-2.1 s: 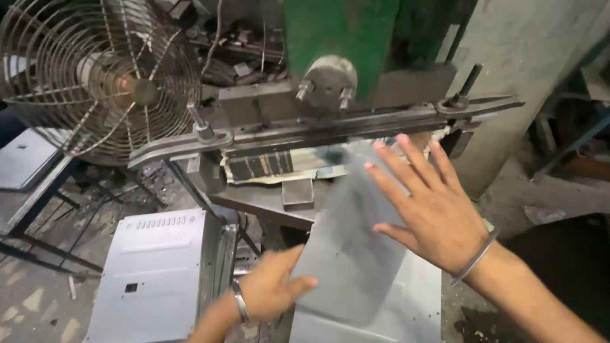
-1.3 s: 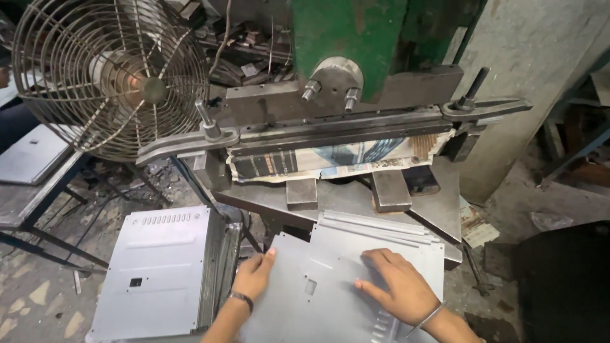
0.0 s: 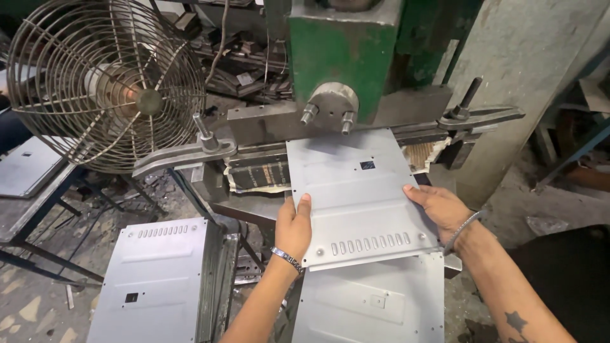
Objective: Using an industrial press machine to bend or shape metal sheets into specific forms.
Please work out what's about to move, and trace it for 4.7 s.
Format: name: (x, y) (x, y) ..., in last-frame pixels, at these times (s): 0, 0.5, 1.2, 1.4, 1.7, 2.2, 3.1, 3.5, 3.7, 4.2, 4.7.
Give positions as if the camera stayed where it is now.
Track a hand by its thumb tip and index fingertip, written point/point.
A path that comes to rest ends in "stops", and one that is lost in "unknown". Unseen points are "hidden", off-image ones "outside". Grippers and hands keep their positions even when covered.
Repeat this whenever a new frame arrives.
grey vented metal sheet: (358, 198) (360, 230) (371, 304) stops
grey vented metal sheet: (151, 284) (151, 284) (232, 257) (258, 248) (303, 234) (357, 193) (362, 243) (350, 300) (353, 221) (357, 191) (359, 194)
left hand: (306, 196)/(309, 194) (305, 253)/(302, 231) unknown
right hand: (407, 190)/(399, 197) (418, 235)/(411, 238) (420, 271)/(413, 271) (384, 274)/(376, 276) (372, 225)/(356, 237) (399, 182)/(394, 187) (354, 218)/(353, 163) (380, 290)/(385, 282) (405, 219)/(397, 221) (408, 187)/(403, 190) (405, 190)/(401, 192)

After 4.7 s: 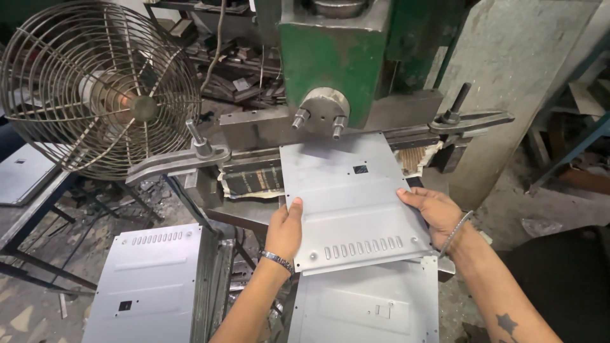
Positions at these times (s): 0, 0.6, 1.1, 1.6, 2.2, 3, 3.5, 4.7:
grey vented metal sheet: (353, 202) (346, 284) stops
grey vented metal sheet: (143, 290) (143, 290) hidden hidden (350, 200) (341, 218) (317, 312) (348, 199)
left hand: (298, 200)/(306, 204) (256, 250)/(259, 235) unknown
right hand: (400, 194)/(396, 196) (442, 248)/(438, 250) (438, 253)/(430, 256) (372, 253)/(360, 262) (397, 192)/(394, 198) (385, 197)/(403, 169) (362, 314)/(364, 302) (404, 199)/(396, 204)

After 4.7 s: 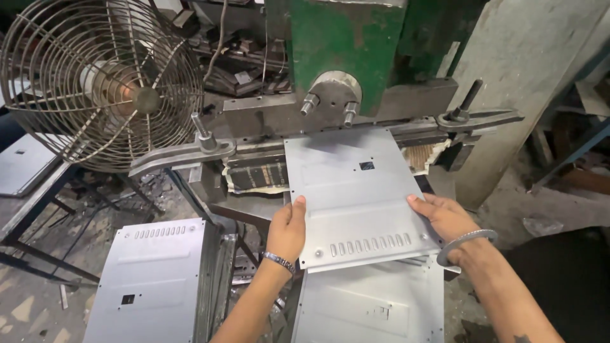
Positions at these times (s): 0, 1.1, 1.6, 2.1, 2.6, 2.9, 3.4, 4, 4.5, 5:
grey vented metal sheet: (357, 198) (364, 241) (366, 303) stops
grey vented metal sheet: (146, 285) (146, 285) (146, 286) (204, 262) (356, 200) (359, 198) (357, 193) (342, 312) (353, 193) (358, 196)
left hand: (301, 197)/(305, 219) (290, 252)/(290, 233) (136, 303)/(122, 309) unknown
right hand: (411, 199)/(402, 203) (432, 252)/(430, 251) (449, 263)/(445, 266) (381, 271)/(372, 277) (403, 194)/(402, 201) (404, 194)/(404, 200) (404, 193)/(412, 193) (364, 307)/(371, 288) (392, 184)/(386, 189) (390, 185)/(385, 191)

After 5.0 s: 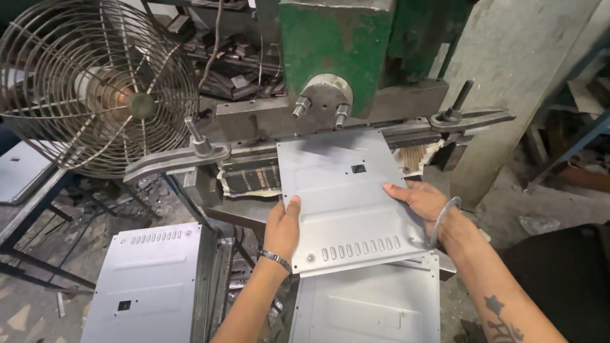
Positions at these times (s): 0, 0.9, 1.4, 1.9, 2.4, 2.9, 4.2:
grey vented metal sheet: (349, 202) (355, 301) stops
grey vented metal sheet: (143, 289) (143, 289) (181, 282) (207, 278) (343, 202) (346, 207) (347, 202)
left hand: (295, 198)/(302, 196) (248, 245)/(252, 241) unknown
right hand: (385, 188)/(380, 194) (436, 247)/(433, 247) (460, 281)/(449, 283) (374, 274)/(360, 281) (392, 193)/(386, 199) (392, 195)/(386, 201) (386, 189)/(385, 197)

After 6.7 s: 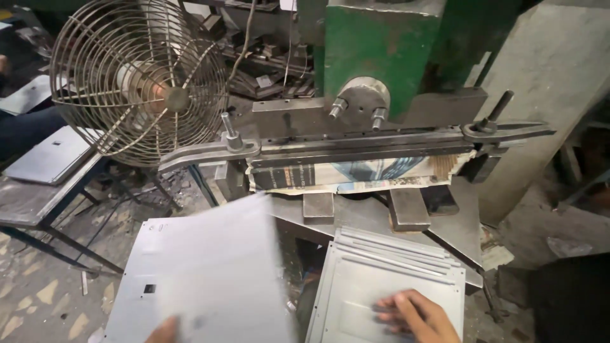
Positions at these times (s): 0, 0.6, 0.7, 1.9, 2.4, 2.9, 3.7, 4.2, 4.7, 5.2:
grey vented metal sheet: (217, 281) (389, 210) (391, 209) (381, 322) (399, 212) (400, 208) (403, 268) (415, 325) stops
grey vented metal sheet: (138, 281) (138, 281) (138, 281) (138, 281) (138, 281) (138, 281) (138, 281) (195, 278) (213, 277) (421, 216)
left hand: (181, 338)/(179, 310) (329, 201)/(336, 205) (329, 202)/(336, 206) (307, 271)/(305, 238) (338, 205)/(340, 206) (336, 199)/(337, 207) (314, 269)/(317, 256) unknown
right hand: (401, 294)/(392, 302) (424, 197)/(419, 203) (424, 196)/(420, 201) (390, 310)/(394, 285) (423, 201)/(426, 211) (426, 195)/(444, 196) (451, 262)/(455, 272) (473, 277)/(468, 282) (398, 272)/(392, 283) (422, 196)/(421, 205)

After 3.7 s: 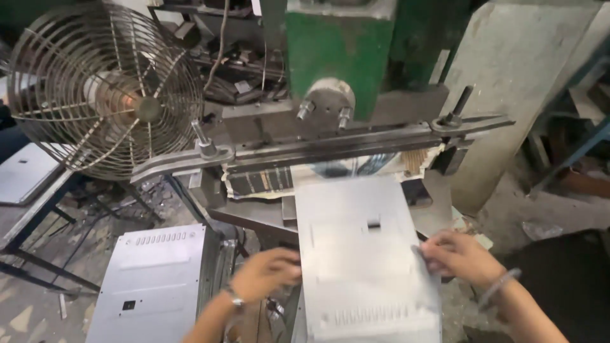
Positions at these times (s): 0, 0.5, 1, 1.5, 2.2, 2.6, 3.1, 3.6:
grey vented metal sheet: (364, 257) (374, 310) stops
grey vented metal sheet: (148, 289) (173, 288) (191, 288) (353, 200) (353, 205) (353, 233) (320, 310) (347, 205)
right hand: (424, 250)/(429, 259) (445, 262)/(442, 268) (374, 264)/(370, 276) (392, 189)/(392, 197) (392, 195)/(393, 201) (370, 198)/(391, 162) (357, 309)/(361, 312) (400, 187)/(394, 191)

